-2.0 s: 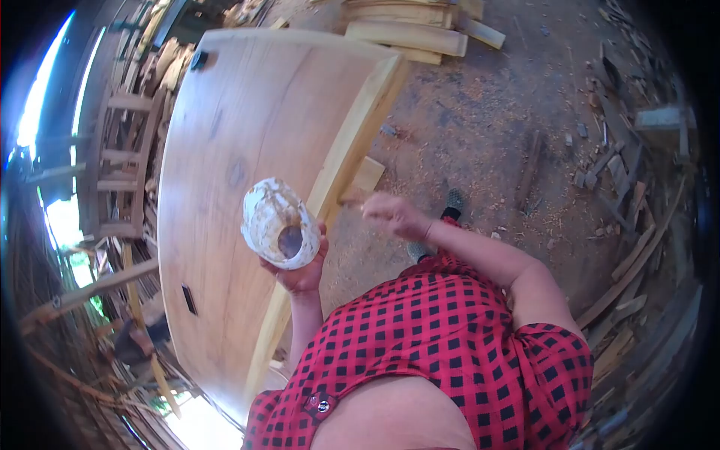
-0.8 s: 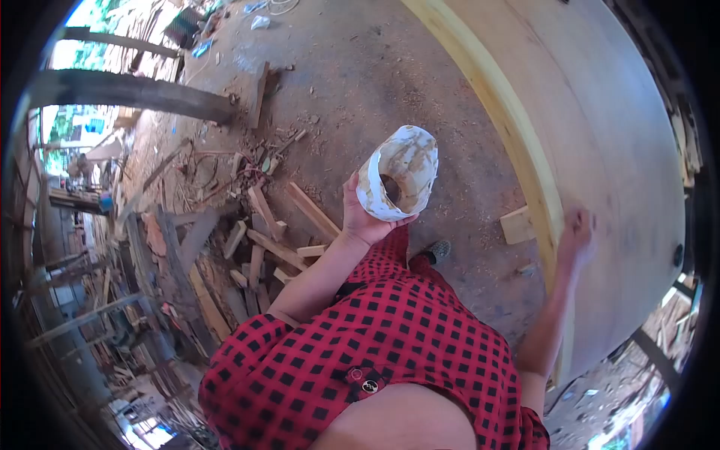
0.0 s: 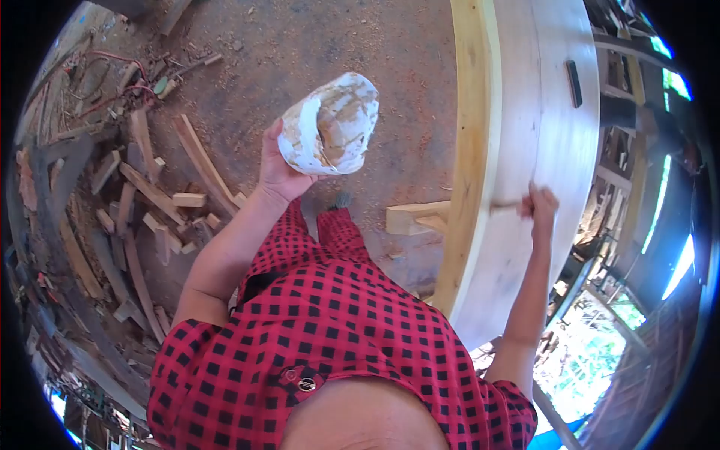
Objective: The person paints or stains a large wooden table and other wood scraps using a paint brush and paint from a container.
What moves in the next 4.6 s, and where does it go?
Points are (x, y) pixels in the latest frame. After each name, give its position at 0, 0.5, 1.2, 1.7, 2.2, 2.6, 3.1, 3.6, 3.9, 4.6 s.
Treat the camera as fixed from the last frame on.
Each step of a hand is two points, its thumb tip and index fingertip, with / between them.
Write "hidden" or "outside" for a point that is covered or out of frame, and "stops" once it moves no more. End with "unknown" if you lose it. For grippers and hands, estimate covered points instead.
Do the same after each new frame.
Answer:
stained white plastic container: (330, 126) (324, 126) (327, 140) (321, 182) (246, 302) (219, 365) (175, 429) (166, 437) (147, 430) (132, 433)
wooden-handled paint brush: (506, 206) (524, 93) (397, 34) (344, 174) (247, 339) (184, 387) (134, 408) (113, 414) (76, 392) (93, 415)
left hand: (273, 119)/(316, 109) (278, 137)/(310, 121) (283, 160)/(308, 132) (272, 211)/(300, 172) (231, 341)/(232, 294) (223, 397)/(206, 359) (191, 442)/(171, 425) outside/(165, 433) (161, 444)/(147, 427) (141, 444)/(131, 431)
right hand: (533, 182)/(535, 199) (547, 100)/(542, 101) (442, 20)/(436, 23) (351, 173)/(339, 168) (239, 335)/(233, 325) (134, 380)/(151, 373) (111, 407)/(116, 403) (102, 414)/(104, 410) (71, 393)/(73, 390) (92, 414)/(91, 412)

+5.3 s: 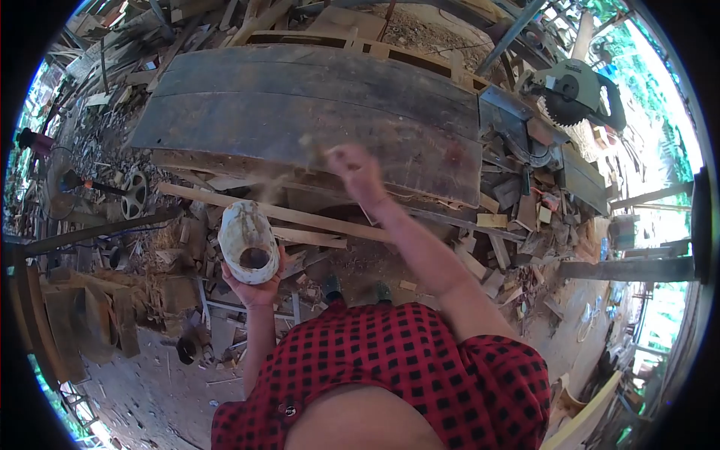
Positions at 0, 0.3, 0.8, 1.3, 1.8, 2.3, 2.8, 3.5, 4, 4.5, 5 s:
stained white plastic container: (249, 243) (247, 231) (251, 223) (248, 190) (253, 186) (218, 203) (203, 212) (216, 203) (210, 213) (246, 187) (258, 171)
wooden-handled paint brush: (318, 153) (353, 135) (403, 112) (282, 115) (290, 97) (329, 55) (234, 74) (259, 143) (218, 163) (473, 165) (331, 84)
left hand: (222, 265)/(249, 239) (217, 250)/(248, 226) (223, 241)/(254, 218) (223, 213)/(251, 186) (229, 204)/(254, 181) (195, 226)/(222, 198) (183, 236)/(205, 209) (193, 224)/(218, 200) (190, 235)/(215, 208) (220, 202)/(250, 186) (233, 186)/(260, 171)
right hand: (344, 154)/(345, 153) (434, 135)/(436, 139) (402, 109)/(402, 108) (304, 112)/(301, 111) (291, 117)/(290, 114) (312, 65)/(313, 66) (228, 84)/(232, 89) (275, 154)/(274, 153) (228, 156)/(227, 155) (494, 160)/(490, 161) (343, 86)/(342, 84)

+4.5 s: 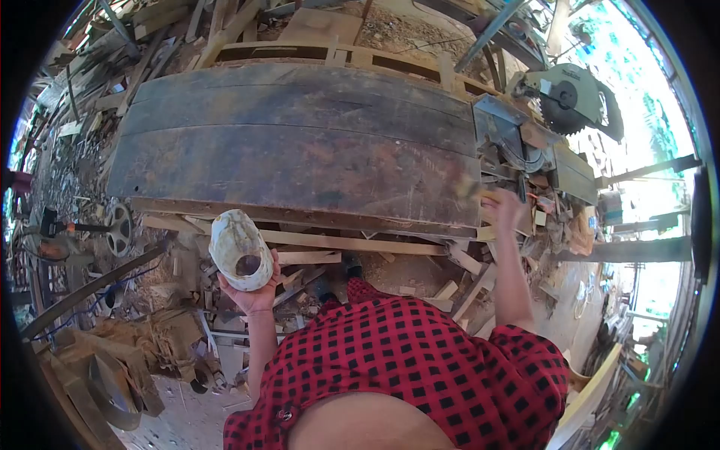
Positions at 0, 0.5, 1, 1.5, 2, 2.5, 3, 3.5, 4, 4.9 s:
stained white plastic container: (241, 251) (252, 235) (261, 237) (256, 234) (223, 281) (209, 304) (206, 320) (210, 328) (203, 328) (250, 248)
wooden-handled paint brush: (475, 192) (318, 119) (504, 97) (306, 80) (280, 71) (201, 118) (208, 101) (146, 224) (149, 198) (251, 236)
left hand: (218, 275)/(244, 246) (228, 260)/(253, 231) (238, 257)/(261, 232) (233, 257)/(256, 227) (210, 307)/(225, 274) (199, 333)/(211, 297) (199, 349)/(208, 313) (205, 357)/(212, 322) (201, 354)/(204, 324) (231, 278)/(243, 248)
right hand: (497, 187)/(492, 186) (332, 121)/(331, 117) (488, 97)/(487, 99) (302, 88)/(299, 89) (262, 87)/(264, 86) (200, 136)/(201, 133) (208, 110)/(206, 106) (159, 216)/(153, 215) (155, 203)/(153, 197) (255, 209)/(255, 212)

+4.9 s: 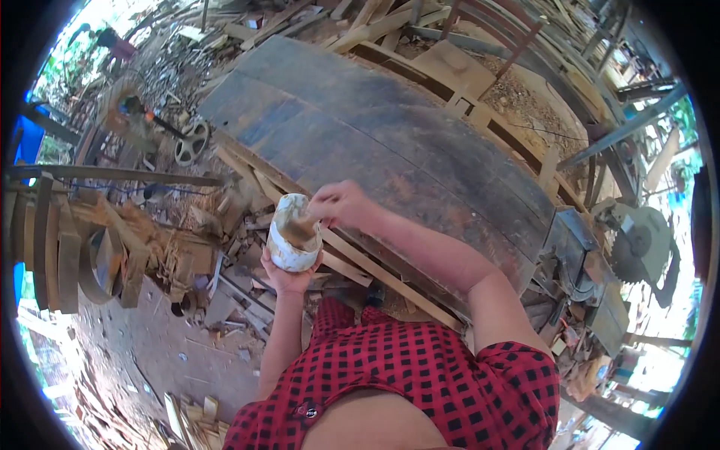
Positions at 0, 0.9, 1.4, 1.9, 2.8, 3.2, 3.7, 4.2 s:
stained white plastic container: (295, 233) (218, 209) (214, 203) (210, 205) (210, 203) (216, 194) (215, 199) (214, 208)
wooden-handled paint brush: (302, 226) (250, 109) (217, 127) (291, 65) (190, 109) (333, 53) (235, 101) (404, 71)
left hand: (263, 248)/(289, 229) (200, 228)/(222, 205) (193, 223)/(216, 203) (191, 224)/(214, 204) (192, 219)/(213, 204) (196, 210)/(218, 194) (196, 216)/(218, 197) (195, 226)/(219, 205)
right hand: (318, 205)/(317, 207) (264, 112)/(266, 111) (228, 124)/(228, 125) (270, 79)/(274, 80) (197, 100)/(196, 101) (347, 40)/(343, 44) (242, 107)/(241, 107) (405, 65)/(406, 65)

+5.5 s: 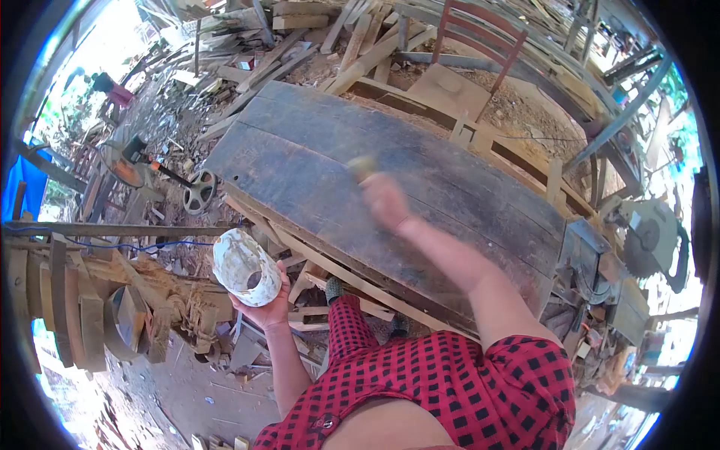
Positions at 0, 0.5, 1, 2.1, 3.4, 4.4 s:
stained white plastic container: (246, 268) (259, 269) (309, 246) hidden (371, 223) (326, 283)
wooden-handled paint brush: (363, 171) (469, 168) (377, 278) (566, 326) (426, 257) (532, 217)
left hand: (228, 293)/(246, 261) (239, 296)/(255, 258) (288, 275)/(309, 236) unknown
right hand: (374, 192)/(367, 188) (488, 175)/(484, 173) (397, 280)/(391, 276) (568, 332)/(567, 329) (440, 259)/(437, 256) (538, 223)/(535, 218)

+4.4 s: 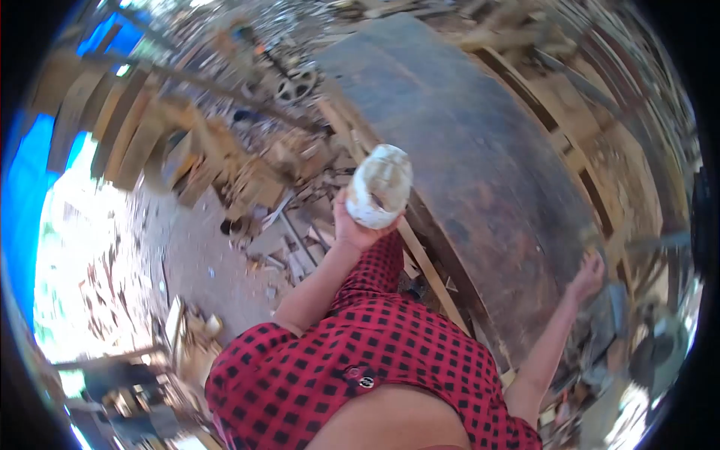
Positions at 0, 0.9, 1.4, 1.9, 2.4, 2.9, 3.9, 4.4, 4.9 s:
stained white plastic container: (379, 187) (339, 184) (308, 183) (310, 177) (321, 182) (312, 247) (259, 321) (183, 254) (197, 208)
wooden-handled paint brush: (591, 245) (342, 180) (446, 77) (396, 64) (382, 114) (302, 251) (266, 316) (185, 256) (200, 210)
left hand: (344, 187)/(380, 180) (308, 188)/(331, 177) (281, 193)/(305, 179) (284, 186)/(307, 175) (294, 188)/(315, 178) (281, 245)/(304, 234) (233, 309)/(256, 305) (165, 315)/(179, 312) (146, 298)/(155, 295)
right hand: (593, 256)/(593, 250) (345, 178)/(345, 179) (446, 68)/(449, 66) (411, 58)/(413, 58) (394, 126)/(394, 120) (305, 236)/(308, 230) (269, 328)/(271, 311) (188, 263)/(190, 256) (200, 219)/(203, 216)

